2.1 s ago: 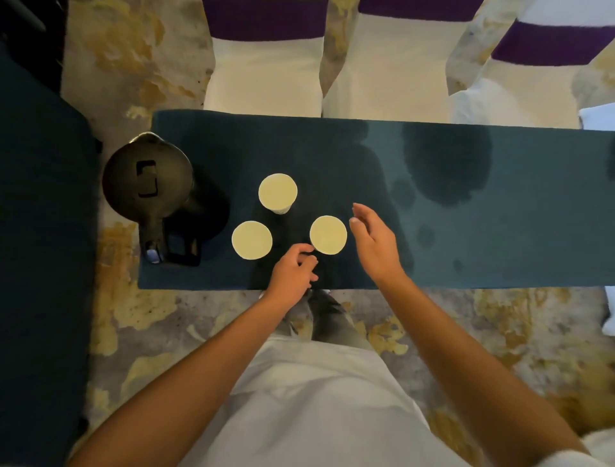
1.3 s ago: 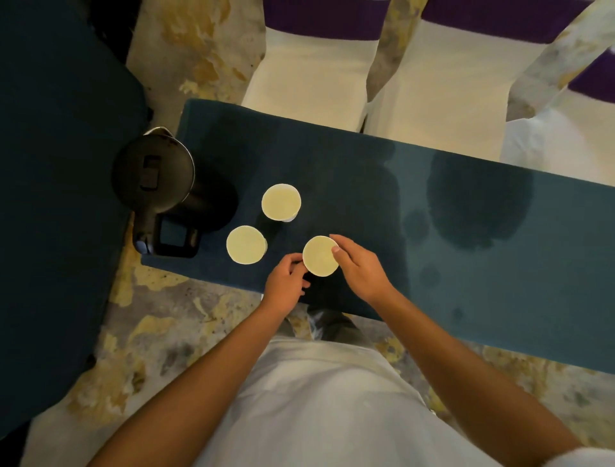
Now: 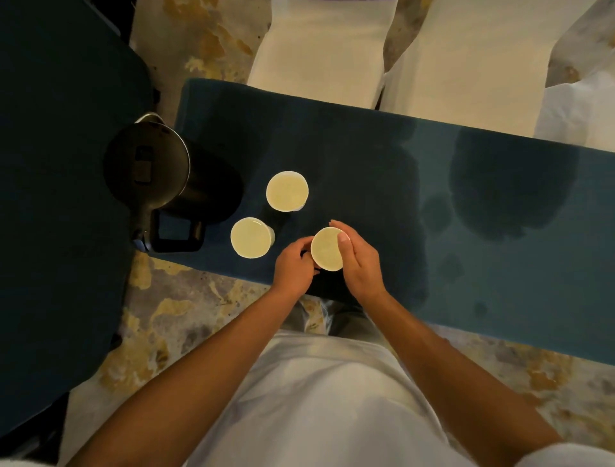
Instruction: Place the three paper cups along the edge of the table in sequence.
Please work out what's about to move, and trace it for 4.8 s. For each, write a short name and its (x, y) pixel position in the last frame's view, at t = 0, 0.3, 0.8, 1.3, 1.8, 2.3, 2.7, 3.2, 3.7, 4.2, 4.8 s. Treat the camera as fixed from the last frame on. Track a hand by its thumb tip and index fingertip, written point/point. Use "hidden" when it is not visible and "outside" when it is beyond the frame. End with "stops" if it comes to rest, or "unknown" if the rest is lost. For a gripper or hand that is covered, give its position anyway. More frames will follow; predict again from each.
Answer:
white paper cup: (330, 249) (331, 248) (355, 237) (366, 156) (329, 107) (313, 116) stops
left hand: (312, 247)/(317, 237) (316, 249)/(319, 237) (350, 219)/(356, 225) (362, 140)/(363, 148) (325, 99)/(324, 106) (301, 116)/(304, 113) (285, 122)/(295, 116) (252, 120)/(265, 117) (213, 235)/(231, 252) (220, 247)/(235, 240) (232, 236)/(244, 232)
right hand: (342, 234)/(333, 224) (344, 231)/(332, 227) (373, 215)/(355, 213) (389, 127)/(367, 128) (345, 75)/(332, 85) (323, 97)/(319, 103) (324, 101)/(326, 103) (379, 152)/(379, 141) (323, 238)/(312, 233) (266, 236)/(270, 219) (270, 228)/(262, 219)

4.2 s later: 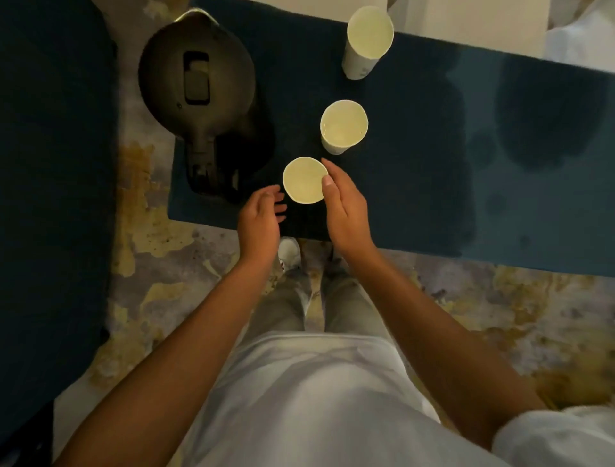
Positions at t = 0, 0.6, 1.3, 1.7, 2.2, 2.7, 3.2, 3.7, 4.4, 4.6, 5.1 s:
white paper cup: (306, 180) (304, 182) (361, 203) (424, 184) (518, 117) (583, 78) outside outside outside stops
left hand: (267, 197)/(280, 189) (276, 185)/(289, 180) (337, 184)/(351, 192) (411, 167)/(416, 171) (512, 107)/(512, 108) (572, 71)/(569, 75) (614, 77)/(603, 82) (594, 75)/(590, 80) (573, 90)/(571, 95) (562, 92)/(564, 97) (412, 154)/(427, 155)
right hand: (328, 177)/(324, 160) (325, 170)/(312, 162) (391, 184)/(372, 174) (465, 162)/(440, 151) (569, 95)/(539, 85) outside/(614, 46) outside outside outside outside (475, 66)/(452, 63)

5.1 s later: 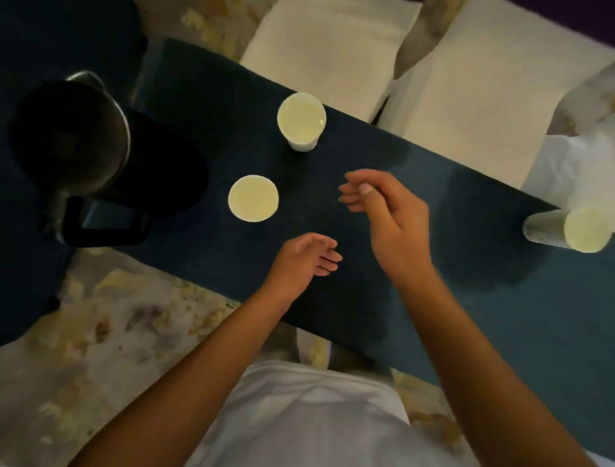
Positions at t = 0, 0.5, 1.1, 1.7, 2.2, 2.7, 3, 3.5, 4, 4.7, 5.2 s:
white paper cup: (254, 198) (255, 200) (270, 205) (402, 268) (574, 366) outside outside outside outside outside outside
left hand: (322, 243)/(335, 248) (238, 228)/(249, 227) (246, 196)/(263, 200) (397, 247)/(407, 252) (560, 348)/(576, 358) outside outside outside outside outside outside
right hand: (368, 187)/(350, 177) (268, 182)/(263, 173) (284, 186)/(270, 178) (445, 262)/(421, 246) outside/(614, 360) outside outside outside outside outside outside

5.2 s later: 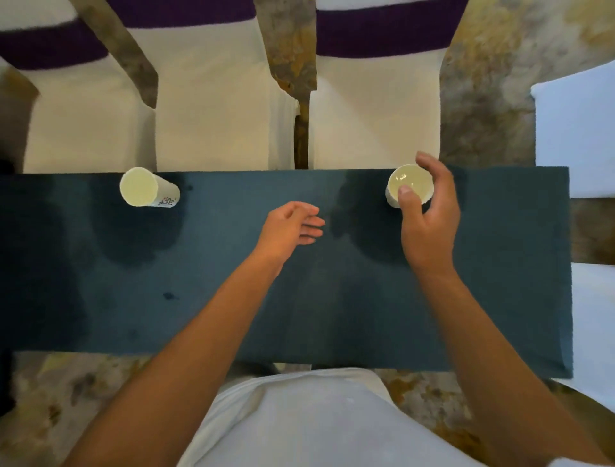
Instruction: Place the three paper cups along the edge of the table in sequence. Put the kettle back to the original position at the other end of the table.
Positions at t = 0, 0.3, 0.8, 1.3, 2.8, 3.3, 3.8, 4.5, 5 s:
left hand: (306, 209)/(317, 214) (197, 243)/(211, 244) (21, 327)/(37, 323) outside outside outside outside outside outside
right hand: (408, 187)/(420, 158) (317, 188)/(315, 160) (66, 272)/(68, 258) outside outside outside outside outside outside

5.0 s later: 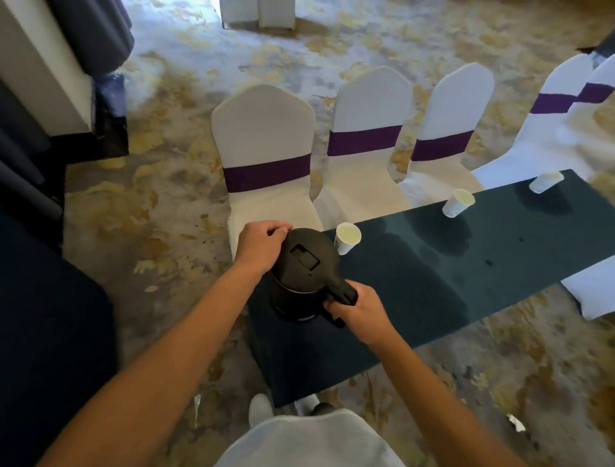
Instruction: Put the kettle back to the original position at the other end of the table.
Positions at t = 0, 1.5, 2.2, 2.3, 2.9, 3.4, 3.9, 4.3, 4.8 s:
black electric kettle: (305, 272) outside hidden hidden hidden hidden hidden hidden hidden
left hand: (281, 227)/(290, 225) outside unknown
right hand: (328, 307)/(332, 305) outside unknown

